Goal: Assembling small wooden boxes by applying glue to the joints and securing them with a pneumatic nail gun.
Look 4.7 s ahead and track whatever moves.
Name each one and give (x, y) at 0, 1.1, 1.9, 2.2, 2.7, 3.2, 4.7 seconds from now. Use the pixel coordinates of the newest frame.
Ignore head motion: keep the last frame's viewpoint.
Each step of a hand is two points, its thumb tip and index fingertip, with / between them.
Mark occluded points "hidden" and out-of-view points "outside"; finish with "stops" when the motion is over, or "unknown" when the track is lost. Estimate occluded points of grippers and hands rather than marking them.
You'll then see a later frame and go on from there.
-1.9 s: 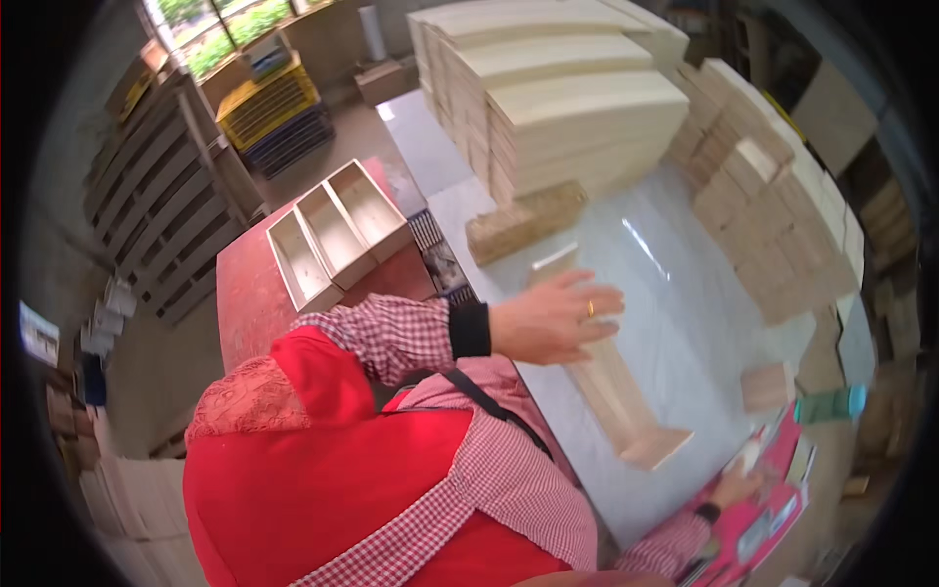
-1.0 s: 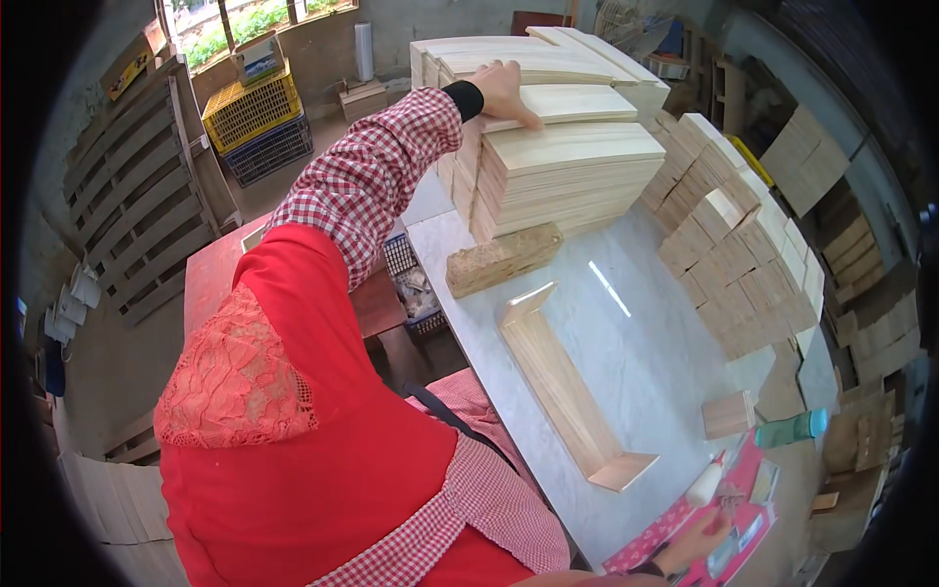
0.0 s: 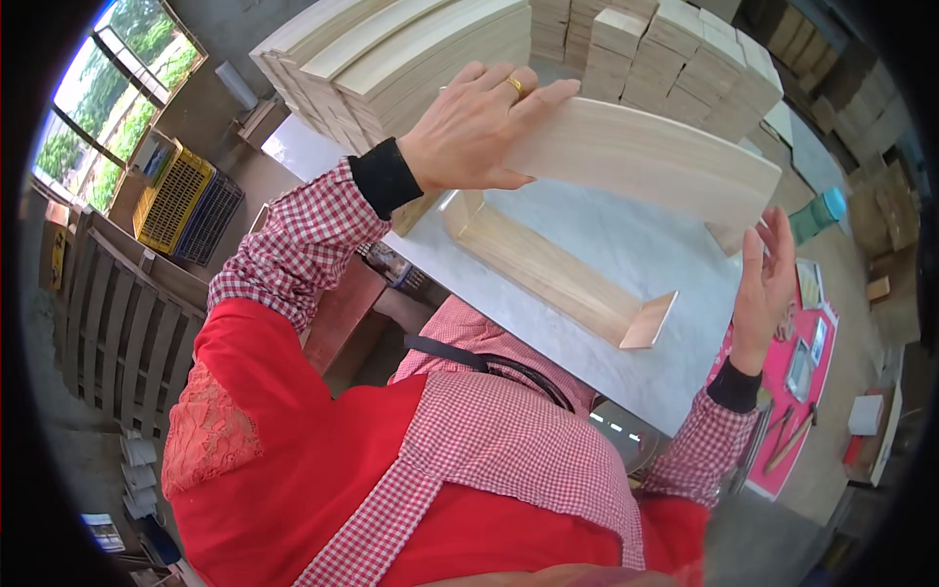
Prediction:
wooden box frame: (550, 276) (550, 276) (615, 316) (609, 311) (425, 218) (429, 217) (441, 218)
long wooden side plank: (624, 154) (574, 182) (529, 224) (540, 230) (549, 230) (553, 232) (545, 231)
left hand: (524, 162)/(576, 87) (661, 363)/(692, 304) (593, 309)/(636, 241) (593, 316)/(638, 253) (592, 318)/(638, 260) stops
right hand: (756, 233)/(770, 212) (679, 322)/(700, 307) (598, 346)/(643, 283) (585, 335)/(625, 274) (584, 334)/(623, 277) (585, 334)/(624, 277) (574, 378)/(619, 311)

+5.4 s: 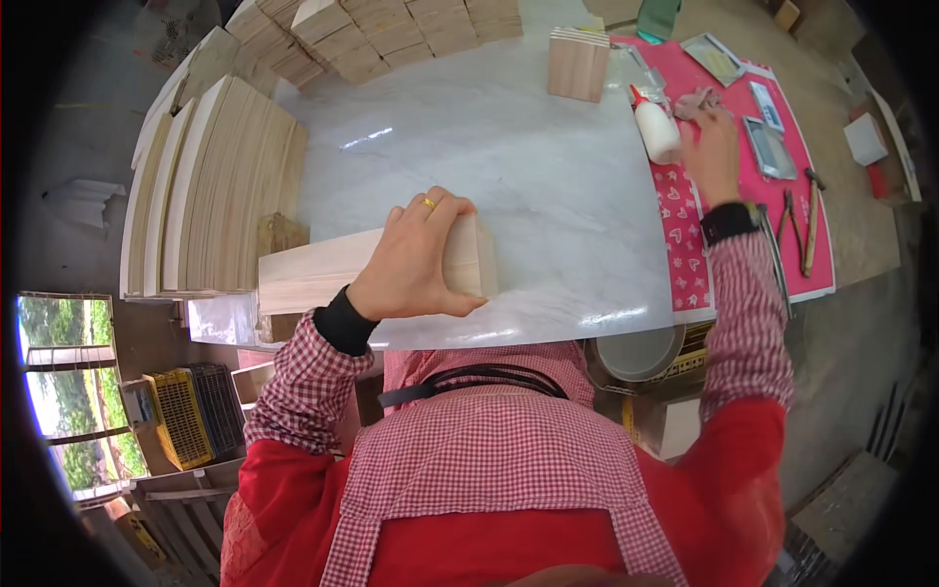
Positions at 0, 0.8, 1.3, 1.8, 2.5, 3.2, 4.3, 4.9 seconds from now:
wooden box frame: (291, 324) (291, 321) (291, 321) (442, 285) (366, 271) (367, 271) (369, 301) (367, 306)
long wooden side plank: (359, 269) (366, 264) (367, 257) (376, 236) (385, 224) (401, 225) (378, 257) (374, 258)
pneumatic nail gun: (767, 247) (767, 247) (767, 247) (745, 221) (639, 219) (590, 252) (538, 227) (537, 228)
left hand: (472, 294)/(469, 211) (481, 289)/(476, 205) (486, 276)/(480, 199) (496, 267)/(487, 190) (505, 256)/(496, 185) (515, 261)/(500, 201) (496, 298)/(469, 246) (494, 302)/(462, 252)
right hand: (682, 128)/(689, 112) (532, 214)/(526, 169) (526, 335)/(513, 289) (740, 244)/(764, 219) (663, 256)/(668, 221) (628, 305)/(623, 245) (589, 263)/(582, 200) (576, 259)/(599, 230)

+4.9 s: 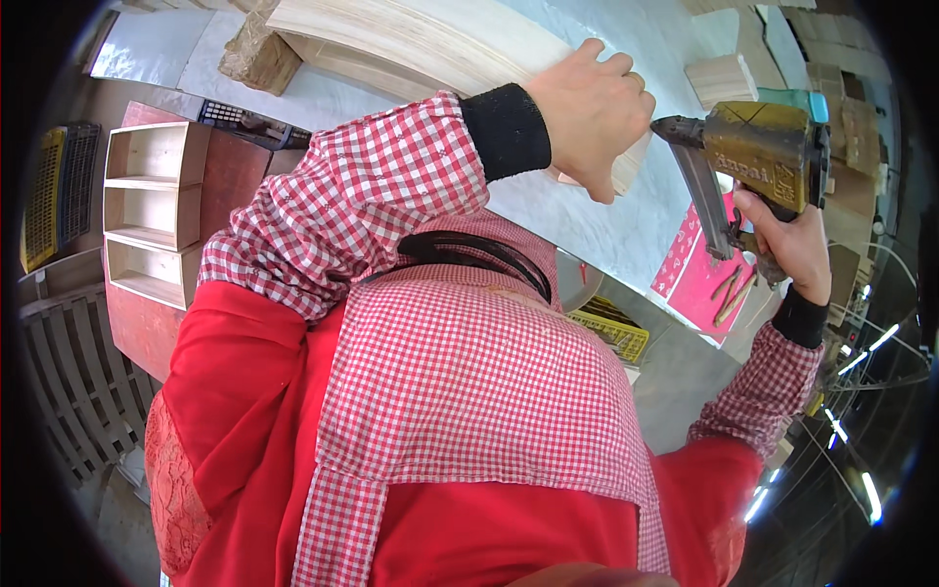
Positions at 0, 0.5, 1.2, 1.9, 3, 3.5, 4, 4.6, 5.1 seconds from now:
wooden box frame: (411, 81) (488, 97) (547, 128) (531, 137) (559, 157) (578, 163) (601, 171) (610, 147) (608, 149)
long wooden side plank: (462, 41) (496, 45) (581, 79) (588, 113) (605, 123) (625, 125) (641, 135) (657, 126) (653, 127)
pneumatic nail gun: (754, 161) (766, 198) (788, 196) (724, 94) (707, 47) (729, 16) (731, 15) (714, 64) (712, 62)
left hand: (601, 168)/(618, 109) (469, 117)/(460, 71) (494, 204)/(498, 192) (487, 20)/(481, 47) (515, 141)/(514, 19) (530, 141)/(533, 20) (556, 155)/(557, 34) (561, 103)/(535, 7) (533, 83)/(531, 9)
right hand: (739, 192)/(741, 186) (754, 228)/(756, 223) (782, 231)/(790, 221) (741, 193)/(757, 115) (737, 147)/(730, 90) (743, 116)/(754, 56) (736, 83)/(746, 66) (741, 157)/(741, 117) (746, 164)/(742, 118)

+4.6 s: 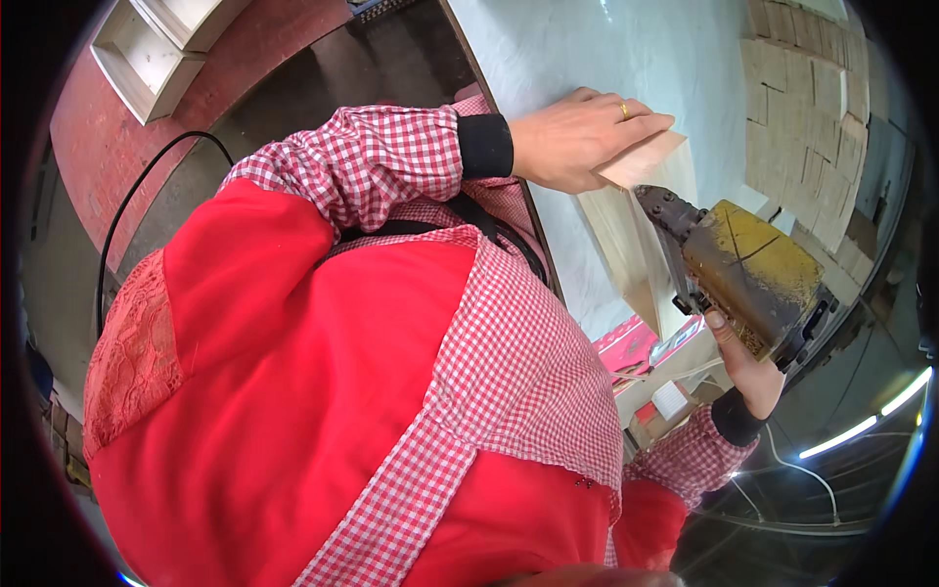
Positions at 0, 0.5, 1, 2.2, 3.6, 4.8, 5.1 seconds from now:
wooden box frame: (619, 242) (617, 243) (621, 221) (607, 169) stops
long wooden side plank: (663, 257) (661, 257) (682, 218) (663, 164) (672, 182) stops
pneumatic nail gun: (741, 271) (741, 269) (768, 321) (650, 369) stops
white glue bottle with red nozzle: (672, 277) (672, 277) (672, 277) (672, 277) (690, 296) (682, 185) (700, 171)
left hand: (616, 189)/(666, 122) (610, 159)/(663, 121) (612, 152)/(659, 105) (583, 34)/(556, 51) (580, 247)/(593, 242) (567, 247)/(582, 242) (568, 245)/(578, 239)
right hand: (702, 319)/(720, 296) (702, 325)/(720, 297) (726, 346)/(745, 333) (628, 310)/(625, 293) (695, 313)/(698, 308) (670, 192)/(720, 192) (689, 175)/(733, 181)

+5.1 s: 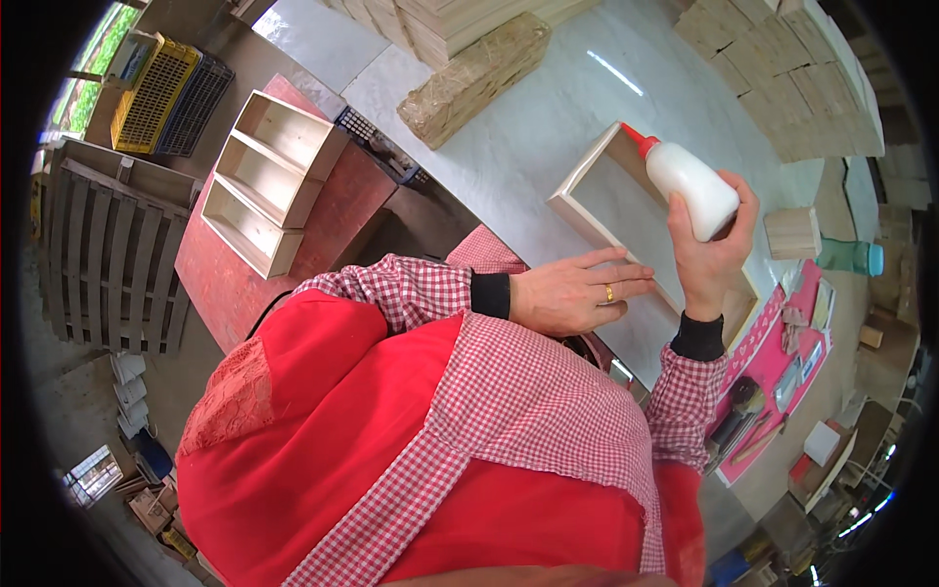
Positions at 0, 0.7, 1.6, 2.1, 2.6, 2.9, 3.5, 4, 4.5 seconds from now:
white glue bottle with red nozzle: (690, 186) (740, 271) (768, 356) (754, 384) (731, 408) (669, 302) (674, 299) (703, 369) (727, 420)
left hand: (603, 316)/(611, 308) (597, 315)/(611, 306) (593, 311)/(606, 302) (592, 308)/(610, 302) (593, 307)/(609, 299) (594, 317)/(610, 304) (587, 325)/(597, 315) (576, 320)/(591, 315) (572, 314)/(588, 305)
right hand: (676, 198)/(722, 174) (729, 279)/(772, 270) (762, 359)/(791, 362) (748, 388)/(778, 390) (723, 413)/(757, 416) (660, 317)/(711, 300) (661, 310)/(711, 293) (696, 379)/(736, 371) (723, 425)/(754, 427)

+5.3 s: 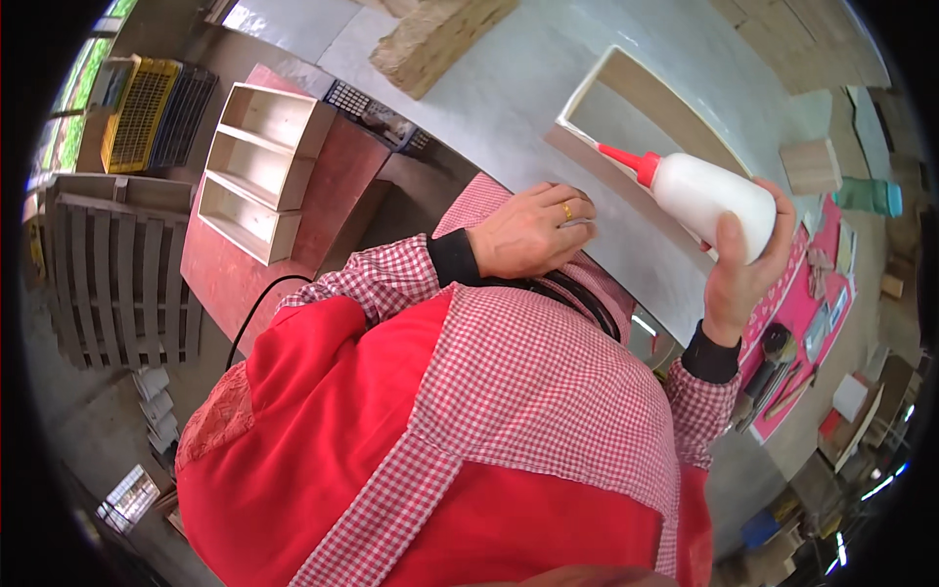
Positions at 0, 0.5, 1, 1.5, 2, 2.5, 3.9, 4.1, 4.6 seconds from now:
white glue bottle with red nozzle: (709, 203) (692, 173) (739, 237) (781, 315) (792, 361) (807, 347) (798, 283) stops
thin wide wooden panel: hidden hidden hidden hidden hidden hidden (584, 480) (588, 480) (800, 398)
right hand: (736, 211)/(766, 183) (700, 185)/(748, 145) (738, 247)/(789, 209) (779, 322)/(816, 301) (787, 364)/(822, 356) (805, 355)/(814, 361) (559, 452)/(544, 477) (562, 454)/(547, 479) (723, 435)/(767, 440)

